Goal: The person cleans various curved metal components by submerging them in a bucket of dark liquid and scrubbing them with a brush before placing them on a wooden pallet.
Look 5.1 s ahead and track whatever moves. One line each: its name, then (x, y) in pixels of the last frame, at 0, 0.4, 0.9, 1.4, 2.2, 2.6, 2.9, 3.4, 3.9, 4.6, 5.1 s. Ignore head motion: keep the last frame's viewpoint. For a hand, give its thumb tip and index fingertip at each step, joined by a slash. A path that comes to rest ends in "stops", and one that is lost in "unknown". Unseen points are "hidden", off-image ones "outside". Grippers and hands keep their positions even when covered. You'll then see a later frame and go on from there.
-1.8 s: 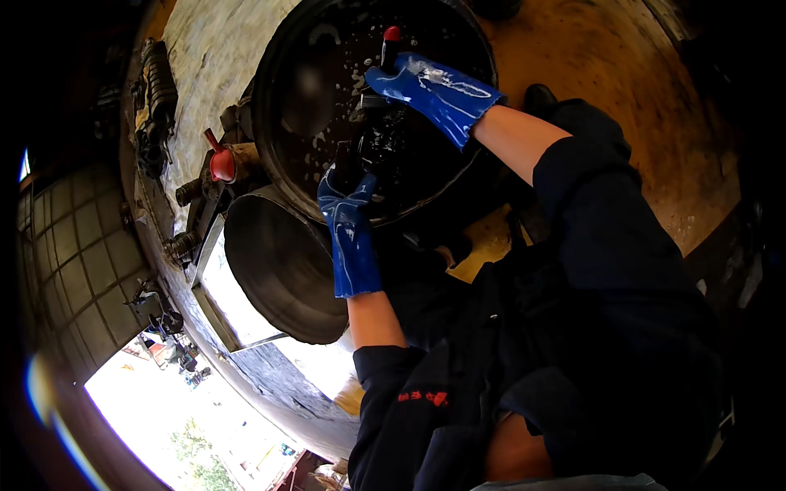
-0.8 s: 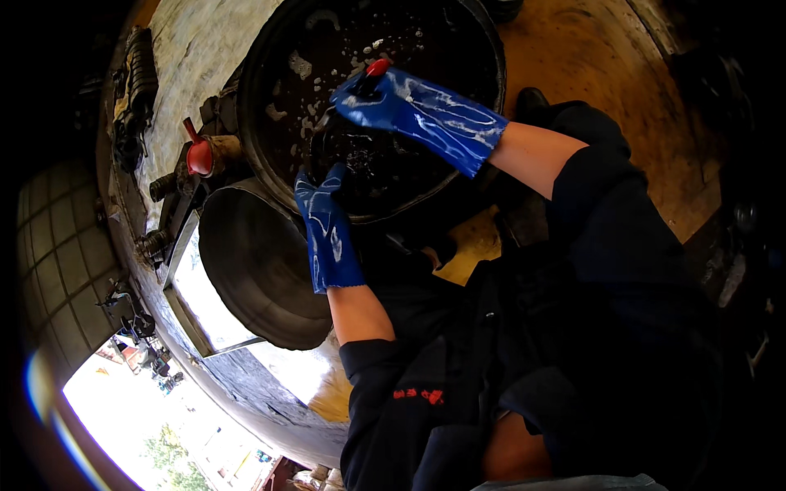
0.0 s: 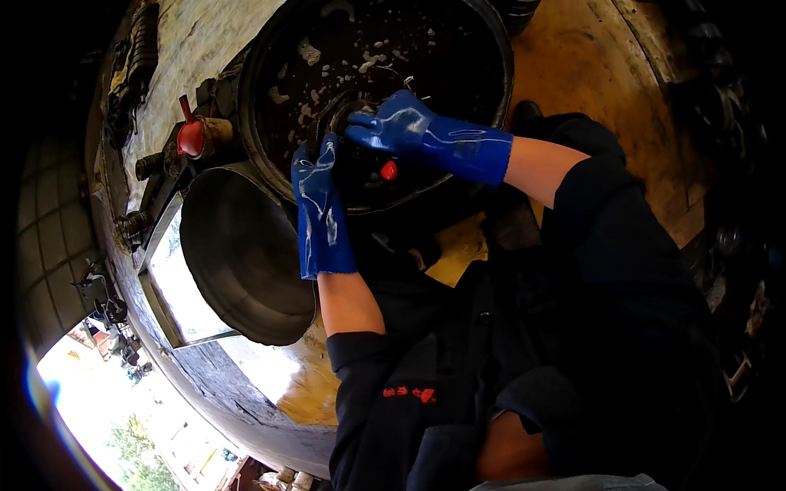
paintbrush with red-tipped black handle: (375, 142) (362, 135) (380, 156) (376, 113) (385, 117) (389, 139) (357, 159) (369, 55) (410, 78) (384, 57) (410, 56)
curved half-ring metal component: (332, 120) (333, 117) (344, 139) (354, 134) (354, 150) (345, 149) (345, 141) (345, 143) (347, 138) (356, 140) (362, 105)
left hand: (330, 135)/(321, 134) (332, 132)/(320, 133) (330, 127)/(322, 129) (333, 116)/(328, 119) (322, 128)/(319, 129) (302, 129)/(335, 121) (289, 135)/(330, 123) (292, 138)/(339, 122) (295, 126)/(340, 115) (309, 127)/(338, 111) (363, 122)/(331, 114)
right hand: (371, 143)/(358, 128) (378, 136)/(377, 127) (377, 166)/(382, 156) (388, 124)/(377, 108) (372, 109)/(370, 119) (389, 147)/(389, 145) (346, 173)/(335, 163) (363, 57)/(374, 69) (399, 88)/(409, 95) (358, 65)/(362, 74) (399, 68)/(400, 72)

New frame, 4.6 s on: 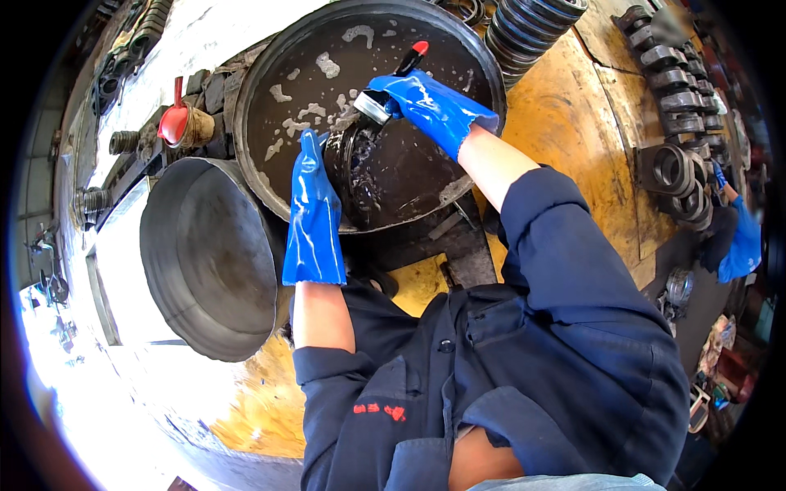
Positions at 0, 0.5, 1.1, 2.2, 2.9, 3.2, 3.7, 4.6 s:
paintbrush with red-tipped black handle: (391, 86) (415, 91) (400, 109) (401, 83) (400, 83) (400, 106) (325, 132) (390, 104)
curved half-ring metal component: (345, 160) (358, 127) (346, 137) (352, 138) (347, 140) (344, 137) (289, 174) (320, 133)
left hand: (306, 135)/(332, 128) (357, 144)/(325, 129) (334, 141)/(339, 141) (368, 172)/(353, 151) (358, 178)/(344, 155) (346, 172)/(332, 152) (307, 173)/(295, 151) (322, 161)/(305, 146)
right hand: (365, 88)/(366, 97) (402, 99)/(402, 104) (401, 123)/(403, 123) (383, 92)/(390, 107) (387, 88)/(391, 104) (395, 110)/(397, 116) (311, 137)/(317, 145) (386, 99)/(385, 108)

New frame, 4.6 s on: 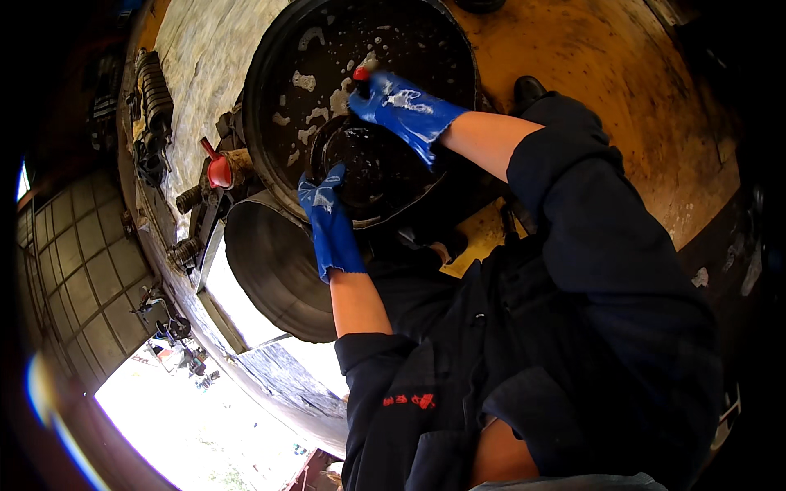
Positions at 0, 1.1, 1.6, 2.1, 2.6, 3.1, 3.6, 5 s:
paintbrush with red-tipped black handle: (362, 96) (339, 116) (339, 104) (373, 100) (356, 92) (337, 99) (369, 92) (309, 128)
curved half-ring metal component: (323, 145) (322, 150) (322, 148) (325, 143) (332, 139) (328, 152) (347, 141) (330, 172)
left hand: (334, 168)/(318, 160) (339, 167)/(319, 159) (342, 165)/(320, 158) (342, 166)/(321, 158) (348, 159)/(328, 150) (346, 163)/(331, 152) (345, 142)/(333, 136) (358, 176)/(342, 160)
right hand: (352, 97)/(363, 100) (331, 122)/(343, 115) (338, 116)/(352, 109) (367, 101)/(375, 97) (343, 99)/(354, 105) (330, 108)/(342, 112) (361, 106)/(371, 106) (300, 144)/(320, 139)

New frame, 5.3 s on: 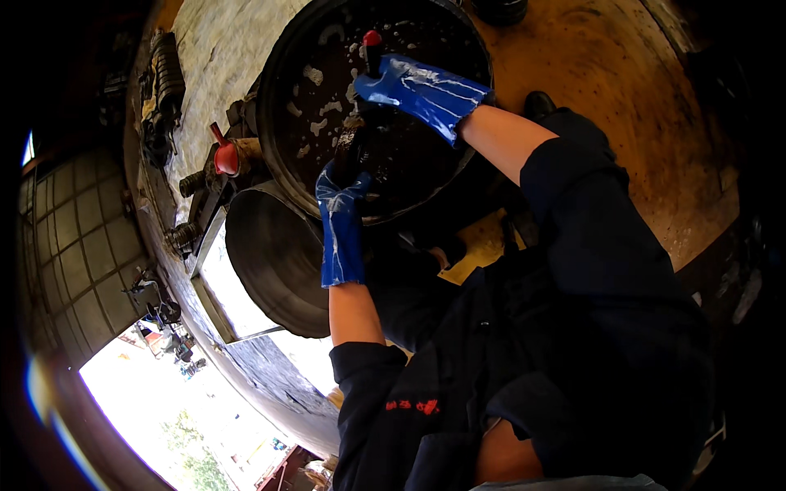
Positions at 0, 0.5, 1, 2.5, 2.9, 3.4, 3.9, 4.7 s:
paintbrush with red-tipped black handle: (372, 74) (386, 78) (388, 73) (392, 72) (371, 74) (360, 79) (358, 82) (337, 132)
curved half-ring metal component: (348, 145) (344, 145) (341, 145) (376, 127) (342, 146) (342, 148) (340, 146) (325, 175)
left hand: (367, 175)/(350, 157) (355, 175)/(339, 160) (358, 175)/(341, 159) (366, 134)/(372, 131) (360, 184)/(350, 160) (361, 183)/(348, 159) (357, 174)/(343, 156) (343, 177)/(339, 164)
right hand: (359, 88)/(375, 96) (373, 89)/(385, 101) (373, 80)/(382, 92) (386, 81)/(391, 86) (355, 83)/(367, 95) (349, 90)/(365, 101) (351, 86)/(367, 102) (323, 134)/(337, 143)

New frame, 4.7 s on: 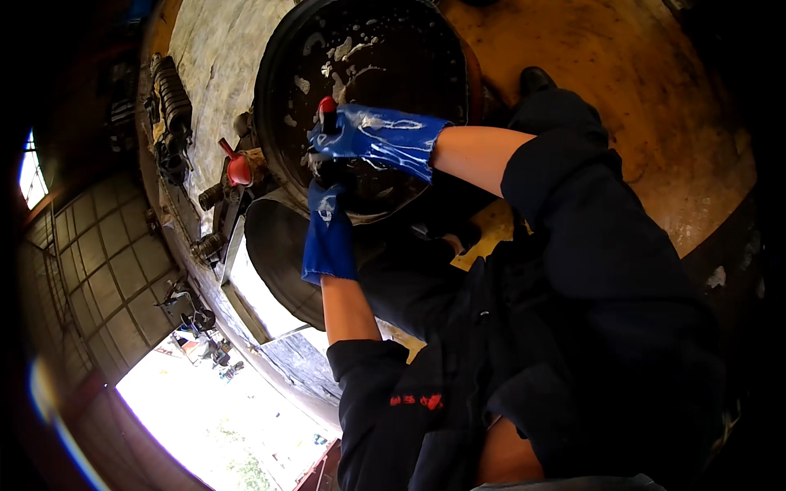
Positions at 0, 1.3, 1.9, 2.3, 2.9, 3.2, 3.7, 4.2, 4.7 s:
paintbrush with red-tipped black handle: (329, 135) (399, 127) (392, 123) (403, 134) (384, 146) (400, 126) (387, 132) (403, 119) (416, 104)
curved half-ring metal component: (329, 174) (350, 149) (348, 159) (351, 166) (342, 168) (343, 166) (343, 166) (349, 167) (352, 165)
left hand: (346, 175)/(342, 162) (330, 152)/(343, 147) (319, 157)/(334, 147) (318, 160)/(333, 149) (312, 168)/(331, 153) (310, 164)/(330, 147) (312, 164)/(331, 147) (312, 159)/(333, 141) (320, 154)/(340, 139)
right hand: (316, 138)/(331, 145) (385, 133)/(389, 124) (383, 147)/(390, 136) (381, 146)/(384, 150) (370, 169)/(372, 168) (393, 151)/(393, 139) (370, 143)/(350, 146) (381, 151)/(395, 149) (390, 132)/(392, 129)

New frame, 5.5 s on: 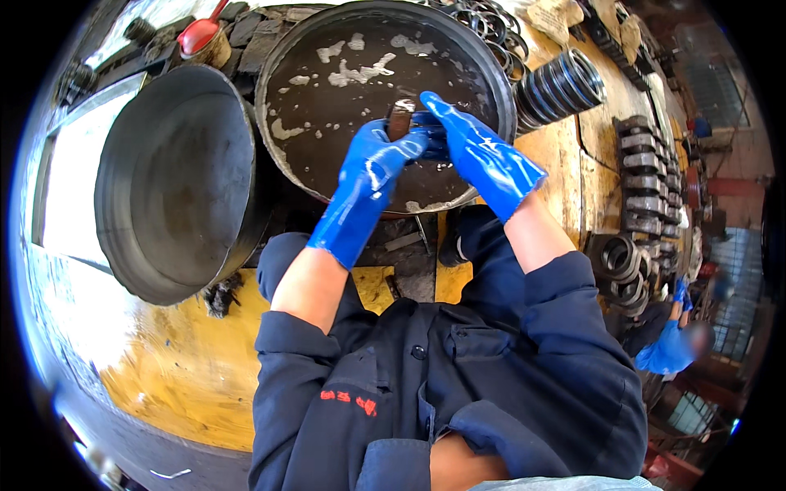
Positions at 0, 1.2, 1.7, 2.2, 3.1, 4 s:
curved half-ring metal component: (400, 123) (451, 140) (427, 122) (431, 128) (424, 125) (449, 160)
left hand: (424, 140)/(419, 133) (484, 174)/(448, 147) (433, 179)/(420, 153) (440, 181)/(433, 154) (411, 191)/(409, 169) (379, 153)/(367, 137)
right hand: (434, 100)/(418, 114) (450, 118)/(439, 125) (430, 153)/(429, 158) (424, 155)/(424, 161) (424, 169)/(417, 170) (471, 166)/(457, 152)

